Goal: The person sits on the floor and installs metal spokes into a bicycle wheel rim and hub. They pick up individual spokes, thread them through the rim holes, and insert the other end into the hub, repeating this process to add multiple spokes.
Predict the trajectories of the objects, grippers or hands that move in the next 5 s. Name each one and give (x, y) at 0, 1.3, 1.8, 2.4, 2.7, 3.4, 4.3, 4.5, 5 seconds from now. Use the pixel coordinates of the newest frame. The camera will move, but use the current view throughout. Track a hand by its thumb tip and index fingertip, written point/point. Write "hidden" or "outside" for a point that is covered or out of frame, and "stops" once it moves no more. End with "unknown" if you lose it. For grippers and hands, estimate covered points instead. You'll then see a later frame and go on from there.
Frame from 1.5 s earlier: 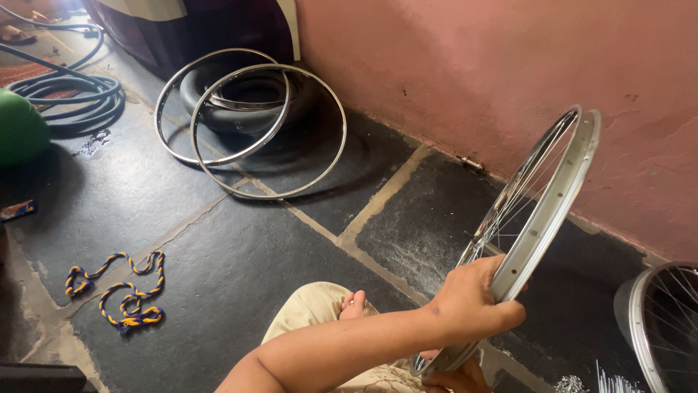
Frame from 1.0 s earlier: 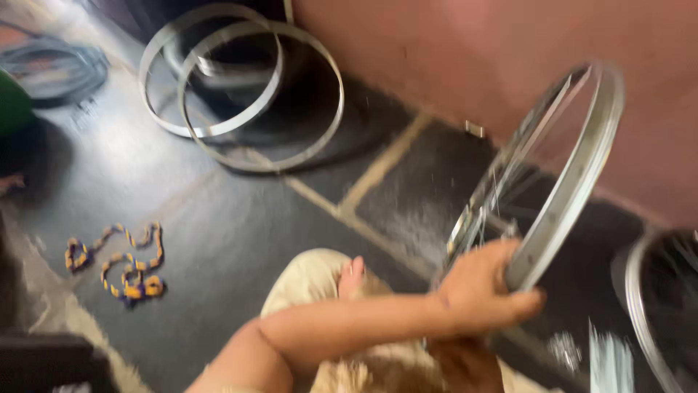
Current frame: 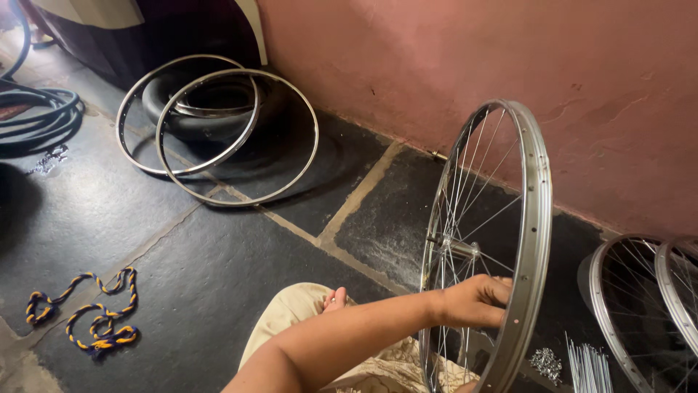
partly laced silver bicycle wheel: (480, 249) (497, 253) (496, 250) (503, 251) (502, 252) (498, 250) (495, 250) (494, 251) (481, 246)
left hand: (515, 324)/(523, 320) (504, 310)/(511, 312) (507, 311)/(516, 312) (508, 313)/(520, 312) (516, 311)/(525, 323) (513, 314)/(529, 318) (511, 312)/(515, 320) (514, 317)/(519, 326) (507, 316)/(513, 324)
right hand: (438, 375)/(443, 376) (528, 339)/(532, 323) (522, 324)/(532, 316) (524, 333)/(532, 321) (524, 344)/(533, 324) (519, 348)/(528, 325) (473, 371)/(532, 355) (472, 375)/(528, 357) (475, 366)/(534, 356)

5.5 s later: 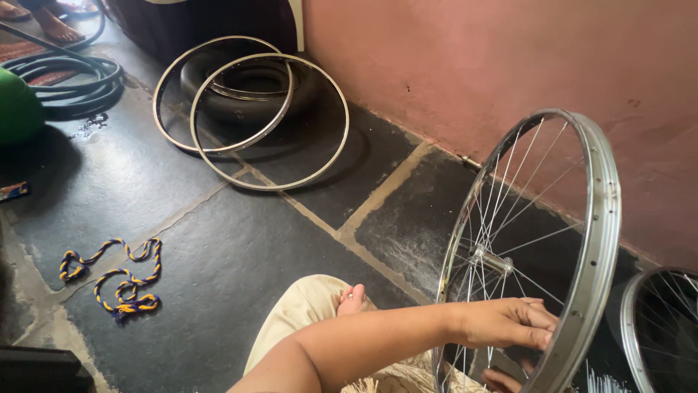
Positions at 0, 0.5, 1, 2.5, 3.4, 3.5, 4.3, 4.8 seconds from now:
partly laced silver bicycle wheel: (518, 260) (529, 264) (530, 246) (545, 241) (505, 218) (503, 216) (505, 219) (512, 226)
thin metal spoke: hidden hidden hidden hidden (555, 299) (552, 293) (540, 284) (527, 266)
left hand: (547, 340)/(557, 352) (533, 322)/(559, 326) (499, 283)/(500, 227) (446, 269)/(472, 235) (406, 232)/(430, 187) (405, 231)/(427, 187) (404, 237)/(429, 194) (403, 252)/(426, 213)
right hand: (518, 376)/(589, 377) (482, 379)/(539, 361) (397, 326)/(431, 285) outside (591, 361)/(589, 346) (586, 351)/(584, 335) (566, 334)/(566, 322) (558, 305)/(556, 296)

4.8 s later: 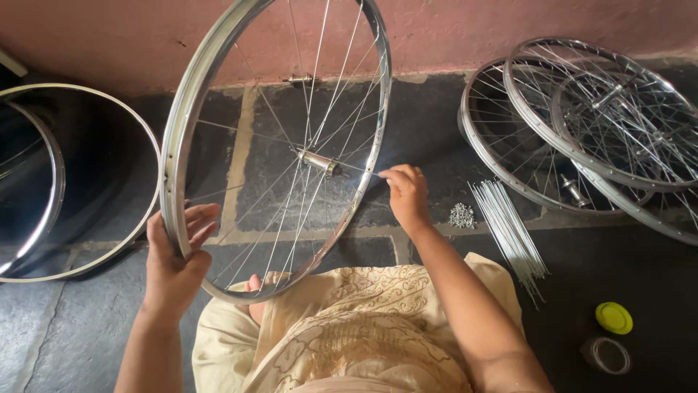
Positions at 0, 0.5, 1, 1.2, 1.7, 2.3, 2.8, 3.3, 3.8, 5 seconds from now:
partly laced silver bicycle wheel: (288, 151) (299, 162) (296, 169) (299, 169) (300, 169) (301, 168) (298, 169) (299, 171) (285, 176) (268, 153)
thin metal spoke: (347, 166) (356, 182) (354, 183) (355, 181) (263, 171) (264, 154) (268, 140) (257, 169) (248, 192) hidden
left hand: (202, 256)/(183, 207) (230, 294)/(208, 231) (286, 171)/(290, 161) (292, 168)/(294, 164) (196, 158)/(205, 163) (261, 121)/(212, 122) (256, 117)/(261, 109) (230, 204)/(240, 202) (228, 252)/(218, 204) (194, 241)/(195, 185)
right hand: (390, 180)/(381, 175) (334, 172)/(336, 163) (330, 177)/(329, 173) (330, 180)/(333, 168) (328, 185)/(343, 153) (325, 183)/(336, 174) (326, 185)/(337, 175) (330, 180)/(326, 172) (337, 190)/(335, 166) (447, 203)/(449, 208)

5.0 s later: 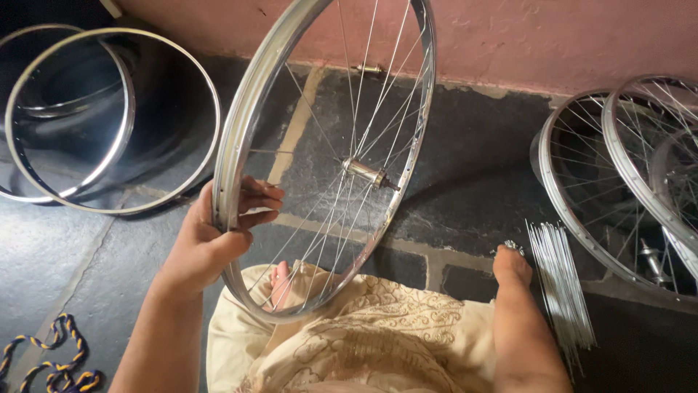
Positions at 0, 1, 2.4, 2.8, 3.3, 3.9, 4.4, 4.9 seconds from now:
partly laced silver bicycle wheel: (336, 162) (400, 215) (397, 224) (381, 225) (372, 224) (371, 226) (380, 226) (384, 215)
left hand: (240, 241)/(254, 180) (402, 270)/(426, 255) (422, 277)/(429, 277) (418, 275)/(427, 273) (419, 273)/(423, 274) (410, 284)/(434, 267) (418, 282)/(440, 271) (420, 276)/(437, 278)
right hand: (502, 242)/(502, 248) outside (448, 325)/(451, 320) (428, 314)/(421, 305) (417, 313)/(418, 303) (418, 338)/(408, 319) (422, 334)/(423, 315) (393, 368)/(442, 366)

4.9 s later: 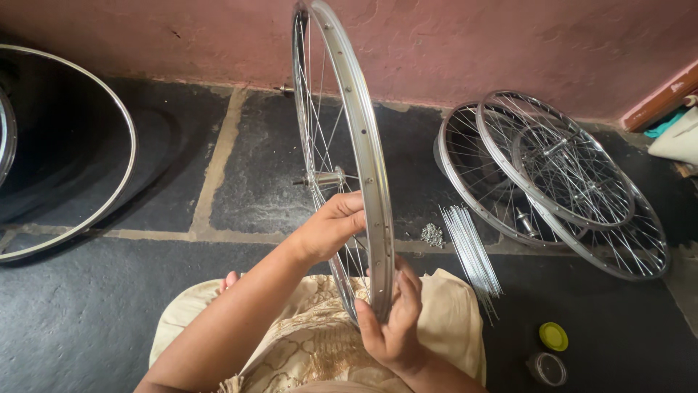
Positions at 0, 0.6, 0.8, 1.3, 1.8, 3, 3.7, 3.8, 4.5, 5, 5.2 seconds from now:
partly laced silver bicycle wheel: (340, 176) (341, 172) (341, 176) (342, 174) (338, 174) (337, 148) (301, 158) (289, 159) (305, 160) (310, 147) (311, 148)
left hand: (374, 218)/(386, 220) (369, 218)/(379, 219) (370, 221)/(380, 222) (365, 227)/(376, 219) (364, 226)/(374, 225) (278, 251)/(262, 225) (242, 259)/(233, 212) (234, 277)/(221, 227) (232, 245)/(227, 191) (216, 202)/(218, 149) (216, 205)/(219, 154)
right hand: (363, 300)/(401, 273) (361, 297)/(391, 273) (361, 303)/(391, 280) (355, 304)/(384, 282) (352, 305)/(380, 281) (418, 269)/(421, 242) (478, 285)/(484, 285) (482, 279)/(487, 281) (535, 256)/(538, 257) (467, 223)/(466, 222) (454, 215)/(452, 214)

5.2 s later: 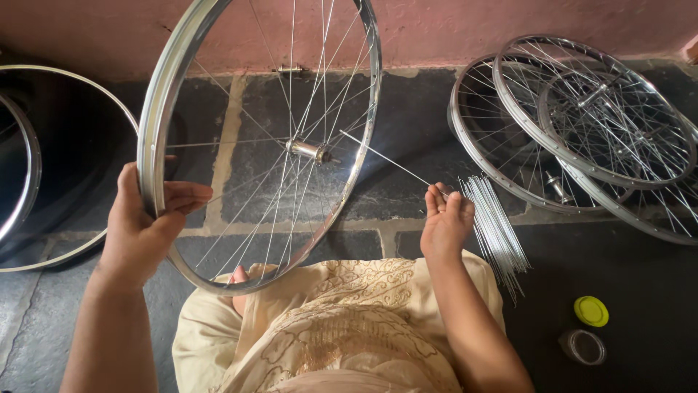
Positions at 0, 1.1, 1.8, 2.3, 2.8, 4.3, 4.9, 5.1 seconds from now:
partly laced silver bicycle wheel: (273, 141) (266, 145) (268, 147) (281, 150) (287, 154) (282, 153) (280, 154) (273, 156)
thin metal spoke: (393, 164) (378, 175) (369, 161) (258, 151) (242, 157) (229, 145) (225, 137) (226, 182)
left hand: (173, 215)/(166, 161) (171, 225)/(160, 170) (176, 229)/(163, 177) (201, 240)/(175, 192) (212, 158)/(223, 151) (226, 118)/(178, 131) (189, 154)/(198, 135) (187, 210)/(201, 200)
right hand: (456, 193)/(454, 193) (460, 201)/(456, 202) (438, 170)/(433, 172) (316, 166)/(330, 152) (316, 170)/(331, 157) (309, 169)/(319, 154) stops

